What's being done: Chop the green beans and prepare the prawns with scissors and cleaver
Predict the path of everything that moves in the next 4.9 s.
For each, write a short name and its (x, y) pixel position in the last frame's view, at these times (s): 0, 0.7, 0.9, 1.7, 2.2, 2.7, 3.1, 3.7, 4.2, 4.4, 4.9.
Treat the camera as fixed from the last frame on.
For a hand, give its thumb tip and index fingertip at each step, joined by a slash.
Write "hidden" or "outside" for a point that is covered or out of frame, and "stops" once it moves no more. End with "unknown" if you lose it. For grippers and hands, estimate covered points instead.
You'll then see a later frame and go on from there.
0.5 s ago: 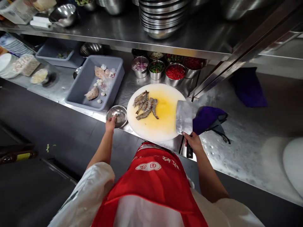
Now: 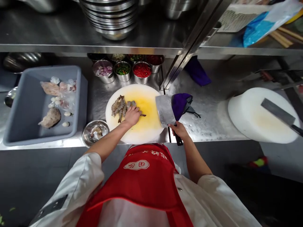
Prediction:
steel cleaver with black handle: (165, 110) (166, 114) (166, 113) (166, 114) (166, 115) (166, 115) (165, 117) (165, 127) (166, 128) (166, 128) (166, 126)
raw grey prawn: (135, 109) (143, 119) (141, 119) (155, 120) (155, 122) (156, 122) (157, 122) stops
left hand: (137, 115)/(141, 115) (149, 117)/(148, 107) (142, 125)/(144, 116) (158, 125)/(157, 121) (157, 128)/(157, 121) (157, 129)/(159, 120) unknown
right hand: (167, 124)/(173, 126) (168, 127)/(173, 128) (169, 127)/(173, 128) (170, 129)/(175, 129) (168, 131)/(173, 132) (168, 130)/(172, 132) (169, 135)/(172, 136) (172, 145)/(173, 146) (173, 146)/(174, 146) (173, 145)/(174, 146) (174, 143)/(175, 144)

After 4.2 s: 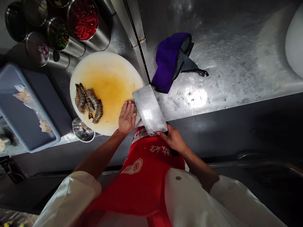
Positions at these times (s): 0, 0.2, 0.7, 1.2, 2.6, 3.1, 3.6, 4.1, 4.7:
steel cleaver with black handle: (150, 110) (149, 109) (149, 106) (147, 101) (128, 82) (138, 86) (137, 90) (138, 91) (130, 90)
right hand: (157, 131)/(160, 129) (157, 130)/(160, 129) (159, 128)/(162, 127) (159, 123)/(164, 123) (143, 101)/(147, 100) (147, 108)/(153, 108) (153, 109)/(159, 107) (153, 109)/(158, 108) (150, 104)/(154, 102)

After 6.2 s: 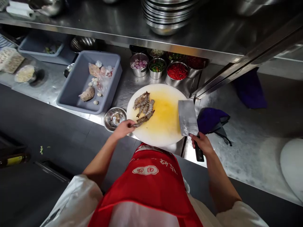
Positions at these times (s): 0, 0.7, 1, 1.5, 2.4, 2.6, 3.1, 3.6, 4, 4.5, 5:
steel cleaver with black handle: (188, 118) (184, 120) (187, 123) (187, 123) (188, 126) (188, 127) (186, 128) (182, 131) (181, 134) (181, 135) (183, 135)
raw grey prawn: (143, 119) (157, 122) (168, 130) (167, 129) (170, 130) (171, 130) (171, 134) stops
left hand: (135, 128)/(136, 127) (154, 130)/(156, 126) (167, 138)/(171, 127) (169, 135)/(166, 124) (172, 133)/(170, 127) (172, 134)/(173, 130) (169, 141)/(174, 132) (167, 139)/(173, 131) (168, 139)/(173, 131) stops
right hand: (188, 133)/(195, 138) (179, 135)/(184, 140) (183, 139)/(187, 144) (184, 139)/(189, 142) (185, 146)/(189, 148) (186, 147)/(190, 149) (182, 147)/(185, 149) (180, 151)/(183, 153) (181, 155)/(183, 156) (183, 156)/(183, 156) (186, 156)/(187, 157)

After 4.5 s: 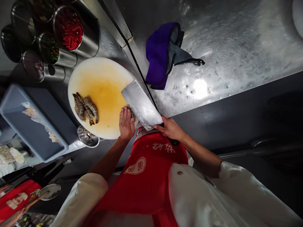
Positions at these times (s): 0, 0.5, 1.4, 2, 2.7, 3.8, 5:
steel cleaver with black handle: (142, 105) (142, 105) (141, 103) (123, 98) (134, 100) (120, 78) (125, 115)
raw grey prawn: (132, 113) (132, 114) (133, 115) (133, 114) (129, 111) (126, 109) (92, 138)
left hand: (132, 120)/(129, 109) (133, 120)/(130, 109) (137, 123)/(130, 109) (139, 125)/(131, 110) (137, 119)/(126, 109) (129, 113)/(127, 109) (92, 143)/(88, 142)
right hand: (155, 126)/(157, 124) (156, 124)/(159, 122) (158, 117)/(160, 115) (144, 107)/(147, 104) (150, 116)/(154, 114) (137, 97)/(142, 94) (131, 134)/(138, 133)

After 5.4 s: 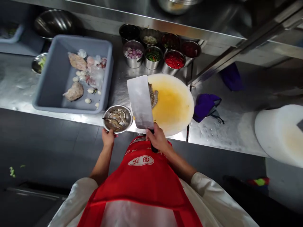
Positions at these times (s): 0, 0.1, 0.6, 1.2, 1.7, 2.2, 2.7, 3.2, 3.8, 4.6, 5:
steel cleaver with black handle: (141, 102) (124, 103) (128, 104) (137, 102) (189, 116) (235, 143) (225, 114) (221, 112) (225, 116) (228, 117) (199, 115)
purple and grey cloth: (206, 107) (206, 107) (206, 107) (206, 107) (206, 107) (200, 106) (204, 114) (176, 110) (158, 122) (198, 99) (198, 99)
raw grey prawn: (155, 98) (155, 98) (155, 98) (155, 98) (155, 98) (155, 98) (155, 98) (155, 98) (155, 98) (162, 101) (181, 114)
left hand: (112, 129)/(109, 129) (113, 131)/(109, 130) (112, 126)/(107, 125) (117, 123)/(118, 120) (163, 105)/(162, 99) (207, 109)/(213, 102) (213, 120)/(215, 114) (183, 113)/(183, 108) (175, 125)/(174, 119) (167, 106)/(163, 102) (174, 114)/(176, 112)
right hand: (144, 129)/(147, 129) (136, 129)/(137, 128) (134, 123)/(136, 123) (140, 121)/(142, 121) (184, 135)/(186, 137) (225, 154)/(224, 158) (227, 132)/(228, 135) (225, 132)/(226, 134) (225, 135)/(226, 137) (225, 137)/(225, 138) (206, 134)/(205, 133)

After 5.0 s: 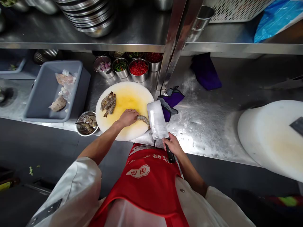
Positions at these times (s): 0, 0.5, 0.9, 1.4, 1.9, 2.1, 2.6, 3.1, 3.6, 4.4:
steel cleaver with black handle: (157, 120) (158, 118) (157, 118) (155, 119) (153, 116) (153, 116) (152, 115) (152, 118) (152, 114) (152, 118)
raw grey prawn: (143, 119) (125, 110) (135, 114) (138, 117) (141, 118) stops
left hand: (135, 120)/(139, 117) (123, 110)/(129, 109) (139, 126)/(140, 120) (139, 120)/(137, 116) (142, 122)/(143, 118) (141, 123)/(143, 118) (140, 127)/(144, 117) stops
right hand: (162, 138)/(164, 138) (163, 137)/(165, 137) (162, 137)/(163, 136) (159, 136)/(161, 135) (155, 133)/(159, 132) (155, 133)/(159, 133) (153, 133)/(157, 132) (154, 136)/(158, 136) (154, 135)/(158, 135) (155, 137)/(159, 137)

